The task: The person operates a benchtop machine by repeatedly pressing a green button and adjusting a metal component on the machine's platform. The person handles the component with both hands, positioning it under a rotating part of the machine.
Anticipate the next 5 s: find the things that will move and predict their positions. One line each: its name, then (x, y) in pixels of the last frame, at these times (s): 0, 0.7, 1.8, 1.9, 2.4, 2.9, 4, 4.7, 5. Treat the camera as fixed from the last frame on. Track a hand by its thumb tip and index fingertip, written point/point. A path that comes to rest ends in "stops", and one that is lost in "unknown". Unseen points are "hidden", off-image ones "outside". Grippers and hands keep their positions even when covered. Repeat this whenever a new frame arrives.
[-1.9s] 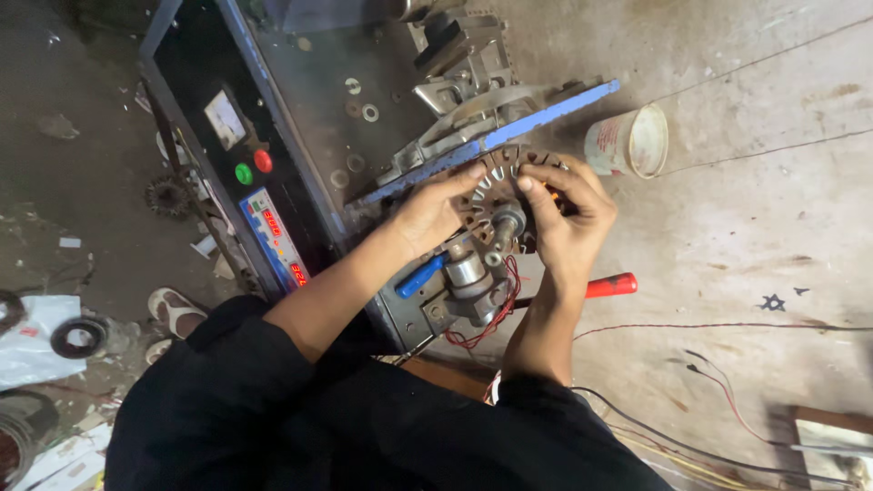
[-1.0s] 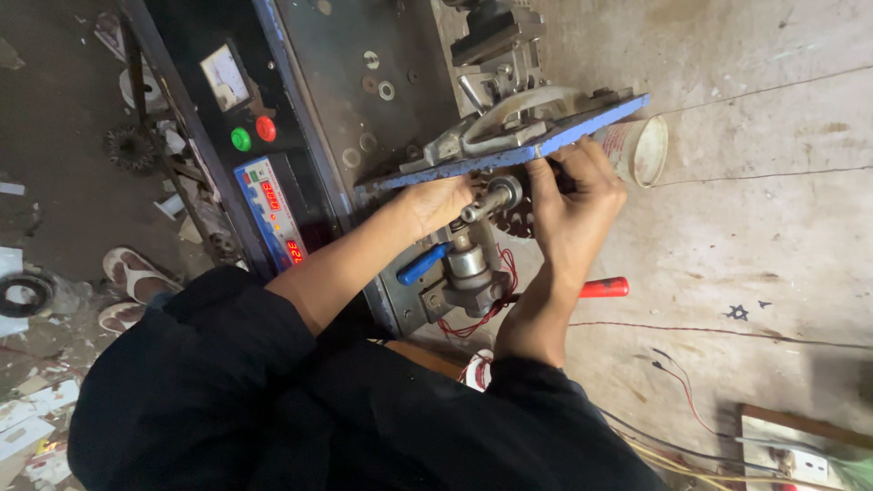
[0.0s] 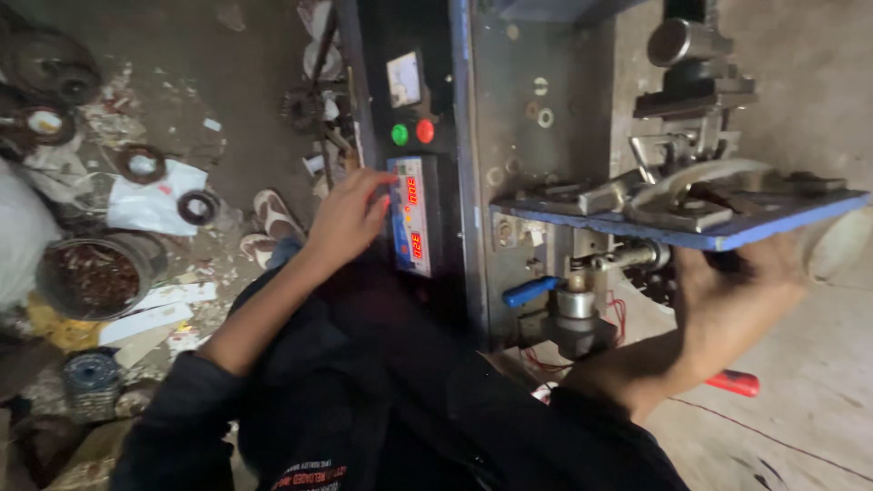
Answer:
slotted motor stator with steel shaft: (668, 259) (676, 250) (670, 262) (668, 260) (663, 258) (670, 270) (679, 275) stops
left hand: (386, 201)/(392, 175) (378, 203)/(387, 157) (612, 243)/(622, 239) (618, 230)/(632, 229) (619, 221)/(636, 215) (640, 225)/(660, 223) (630, 235)/(667, 225) (644, 229)/(665, 226) (643, 228)/(659, 228)
right hand: (682, 227)/(710, 211) (696, 235)/(730, 215) (727, 238)/(759, 219) (720, 241)/(752, 223) (691, 234)/(723, 219) (691, 246)/(725, 230) (695, 253)/(730, 238) stops

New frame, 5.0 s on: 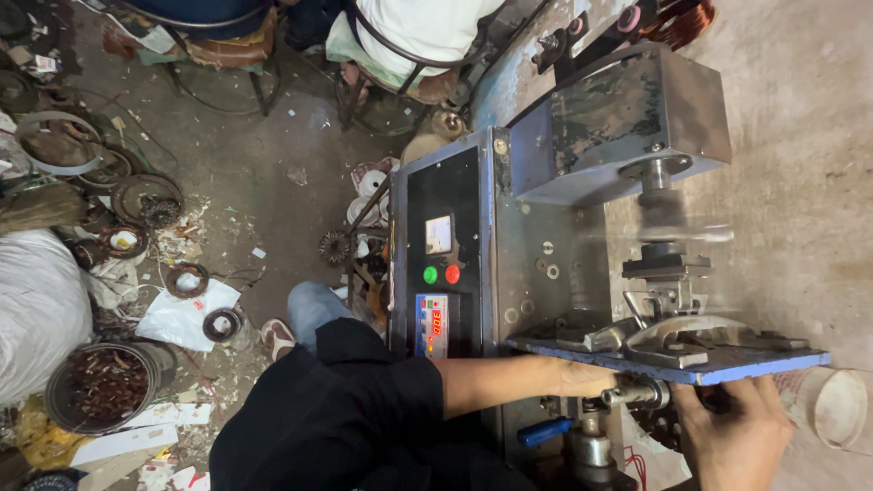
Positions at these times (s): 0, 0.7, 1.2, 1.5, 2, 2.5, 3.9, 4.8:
slotted motor stator with steel shaft: (671, 398) (670, 395) (675, 394) (674, 393) (678, 413) (683, 417) (673, 405) (676, 406)
left hand: (638, 356)/(653, 358) (636, 350)/(655, 356) (636, 351)/(658, 351) (638, 358)/(654, 359) (640, 379)/(652, 386) (632, 356)/(658, 355) (642, 369)/(655, 378) (646, 364)/(660, 378)
right hand: (680, 375)/(706, 360) (681, 371)/(705, 360) (685, 372)/(709, 358) (682, 376)/(708, 365) (698, 395)/(716, 369) (698, 389)/(713, 362) (675, 388)/(695, 369) (681, 387)/(700, 370)

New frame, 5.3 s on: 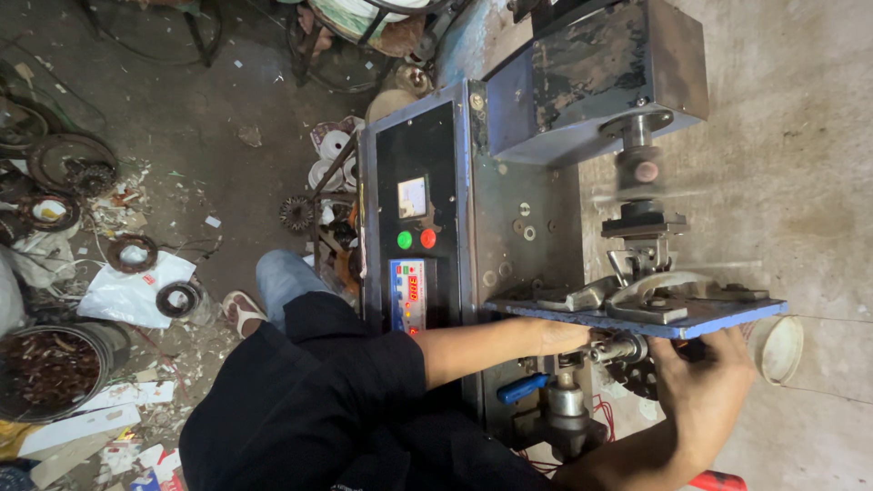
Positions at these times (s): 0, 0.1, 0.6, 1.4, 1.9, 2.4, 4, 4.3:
slotted motor stator with steel shaft: (649, 352) (650, 351) (650, 353) (649, 351) (648, 353) (648, 354) (672, 350) (680, 340)
perforated metal winding arm: (641, 180) (641, 180) (641, 180) (641, 180) (641, 180) (641, 180) (656, 194) (611, 188)
left hand: (619, 315)/(630, 329) (619, 317)/(630, 326) (616, 317)/(627, 328) (616, 315)/(628, 322) (616, 318)/(627, 328) (619, 315)/(629, 325) (629, 222)/(641, 204) (607, 190)/(606, 178)
right hand: (657, 330)/(678, 315) (658, 330)/(680, 314) (658, 330)/(679, 315) (658, 330)/(680, 315) (658, 331)/(681, 316) (657, 327)/(680, 313) (676, 321)/(698, 309) (687, 316)/(714, 299)

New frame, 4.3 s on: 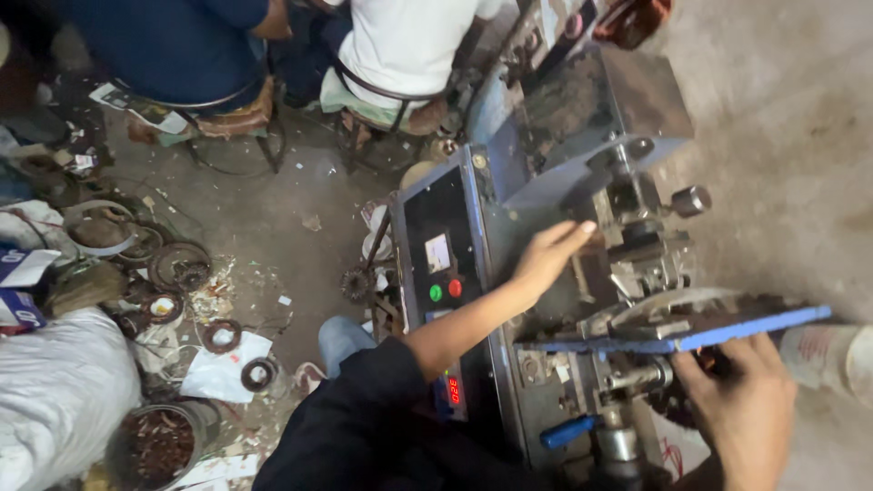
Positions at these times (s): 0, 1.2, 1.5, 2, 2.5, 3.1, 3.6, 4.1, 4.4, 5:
slotted motor stator with steel shaft: (678, 374) (669, 388) (666, 378) (678, 374) (674, 409) (663, 407) (657, 411) (678, 421) (674, 416) (674, 409)
left hand: (594, 237)/(595, 226) (641, 398)/(634, 396) (630, 405)/(626, 351) (656, 407)/(650, 339) (631, 438)/(649, 376) (626, 427)/(635, 382) (617, 424)/(623, 352) (642, 379)/(663, 380) (635, 369)/(656, 372) (633, 360)/(639, 352)
right hand: (681, 349)/(703, 329) (666, 352)/(681, 337) (670, 361)/(686, 341) (680, 353)/(703, 337) (662, 400)/(726, 405) (657, 397)/(702, 390) (666, 395)/(683, 387) (684, 394)/(698, 383) (673, 378)/(692, 373) (678, 365)/(691, 359)

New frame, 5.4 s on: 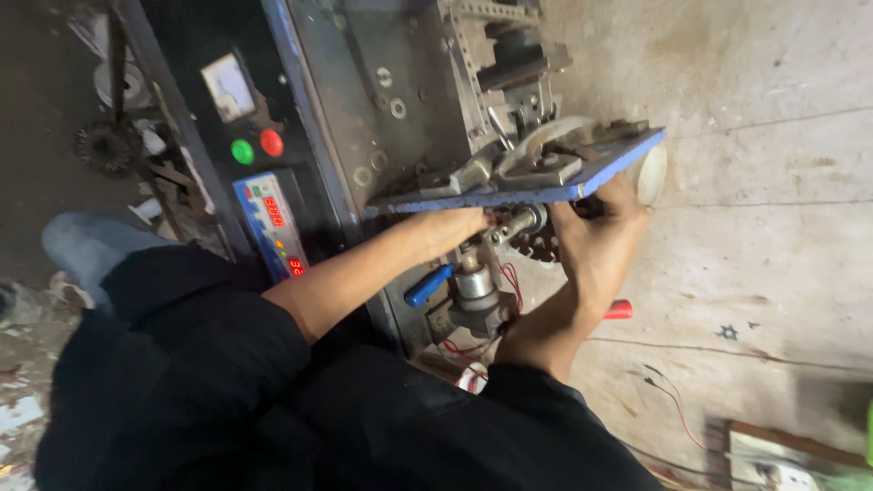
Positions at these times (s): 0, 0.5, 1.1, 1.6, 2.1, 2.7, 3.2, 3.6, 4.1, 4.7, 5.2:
slotted motor stator with steel shaft: (544, 221) (514, 178) (507, 179) (507, 179) (503, 184) (503, 194) stops
left hand: (511, 198)/(526, 196) (238, 134)/(209, 107) (231, 139)/(218, 113) (418, 203)/(441, 192) (466, 180)/(478, 185) (465, 157)/(481, 158) (466, 153)/(483, 155) stops
right hand: (554, 186)/(571, 164) (523, 147)/(533, 132) (506, 152)/(512, 139) (510, 161)/(512, 143) (505, 157)/(510, 144) (506, 157)/(508, 138) (503, 159)/(509, 141) (503, 160)/(507, 139) (505, 153)/(508, 133) (503, 160)/(510, 138) (505, 165)/(513, 139)

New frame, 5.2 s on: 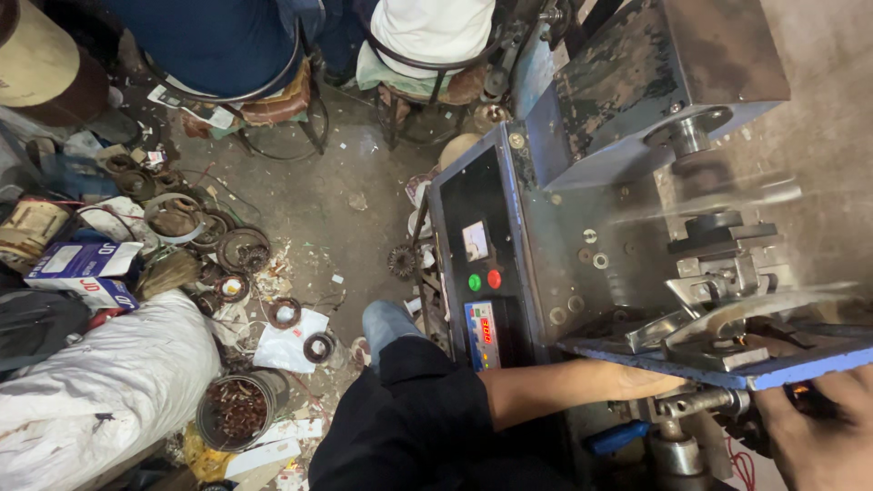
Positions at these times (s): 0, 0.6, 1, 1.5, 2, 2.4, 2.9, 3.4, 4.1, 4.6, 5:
slotted motor stator with steel shaft: (754, 402) (753, 401) (754, 402) (752, 402) (754, 402) (755, 401) (754, 401) (761, 401) (809, 393) (780, 401) (772, 412)
left hand: (704, 341)/(737, 342) (701, 346)/(738, 347) (704, 341)/(723, 348) (706, 348)/(731, 354) (705, 344)/(733, 358) (704, 341)/(734, 362) (703, 343)/(734, 372) (698, 387)/(713, 439) outside/(691, 486) outside/(530, 434) outside
right hand: (751, 376)/(761, 350) (752, 374)/(764, 346) (759, 377)/(772, 348) (752, 372)/(765, 348) (753, 375)/(766, 348) (756, 374)/(769, 346) (758, 377)/(770, 346) (768, 379)/(776, 346) (793, 370)/(805, 344) (782, 380)/(801, 352) (783, 386)/(808, 359)

